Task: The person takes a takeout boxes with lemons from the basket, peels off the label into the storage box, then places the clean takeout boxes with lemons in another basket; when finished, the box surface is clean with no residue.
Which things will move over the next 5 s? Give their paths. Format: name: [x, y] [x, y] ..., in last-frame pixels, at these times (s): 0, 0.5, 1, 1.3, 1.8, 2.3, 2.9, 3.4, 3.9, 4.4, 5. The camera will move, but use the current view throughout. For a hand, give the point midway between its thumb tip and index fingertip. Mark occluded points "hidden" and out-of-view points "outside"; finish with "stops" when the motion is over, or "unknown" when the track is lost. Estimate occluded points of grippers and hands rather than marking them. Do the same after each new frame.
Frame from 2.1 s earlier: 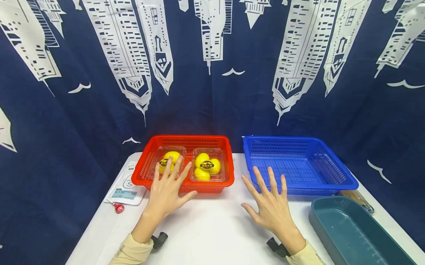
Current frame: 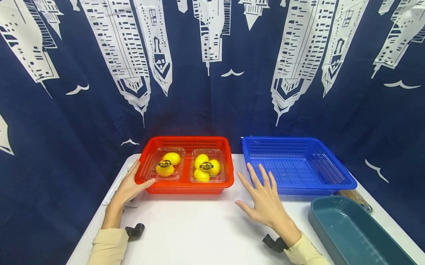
round black and yellow sticker label: [206, 166] [206, 166] [206, 166] [206, 166] [206, 166] [204, 167] [200, 168] [197, 168] [196, 166] [196, 164] [202, 157]
right hand: [241, 187] [224, 164] [216, 151] [214, 152] [211, 163] [213, 163] [211, 166] [210, 164] [208, 166] [210, 164] [220, 159]

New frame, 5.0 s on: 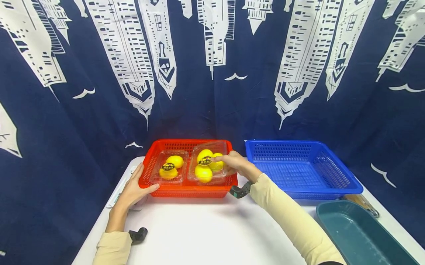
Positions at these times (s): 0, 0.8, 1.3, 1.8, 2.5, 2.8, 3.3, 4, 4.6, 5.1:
clear plastic box with three lemons: [209, 163] [229, 170] [240, 186] [250, 205] [254, 229] [253, 231] stops
round black and yellow sticker label: [206, 160] [228, 168] [240, 186] [249, 206] [254, 231] [252, 233] stops
left hand: [154, 173] [155, 173] [155, 174] [154, 174] [155, 174] [155, 173] [155, 174] [152, 173] [173, 171] [226, 205]
right hand: [224, 162] [245, 174] [254, 186] [263, 204] [268, 223] [267, 226] stops

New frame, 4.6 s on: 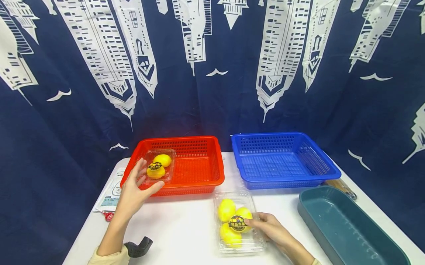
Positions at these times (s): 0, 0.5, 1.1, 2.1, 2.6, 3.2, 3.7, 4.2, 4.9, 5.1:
left hand: [158, 170] [212, 199] [222, 205] stops
right hand: [252, 219] [253, 219] [253, 218] [252, 201] [239, 217] [239, 220] [242, 216] stops

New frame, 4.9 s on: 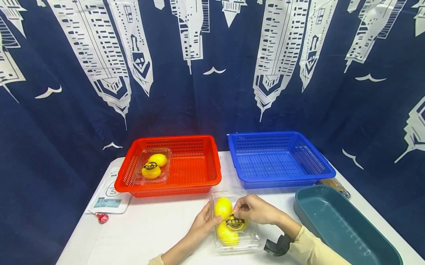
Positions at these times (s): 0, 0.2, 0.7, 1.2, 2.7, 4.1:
round black and yellow sticker label: [235, 222] [235, 222] [235, 222] [236, 222] [237, 220] [238, 211]

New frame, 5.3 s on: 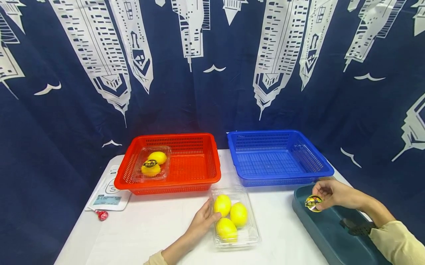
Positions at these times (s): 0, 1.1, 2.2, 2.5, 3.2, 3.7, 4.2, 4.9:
right hand: [321, 202] [319, 210] [318, 210] [318, 208] [313, 197] [287, 196] [260, 205] [247, 209]

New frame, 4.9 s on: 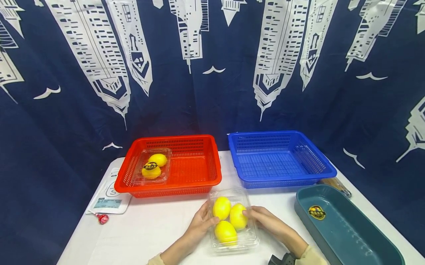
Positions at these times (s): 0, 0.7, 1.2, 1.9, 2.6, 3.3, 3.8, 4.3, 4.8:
clear plastic box with three lemons: [233, 220] [234, 220] [234, 220] [234, 222] [235, 222] [235, 222] [243, 222] [253, 224] [266, 226]
left hand: [219, 208] [219, 206] [219, 204] [247, 170] [252, 164] [251, 166] unknown
right hand: [248, 211] [247, 213] [248, 212] [248, 212] [249, 213] [249, 213] [256, 215] [267, 216] [281, 217]

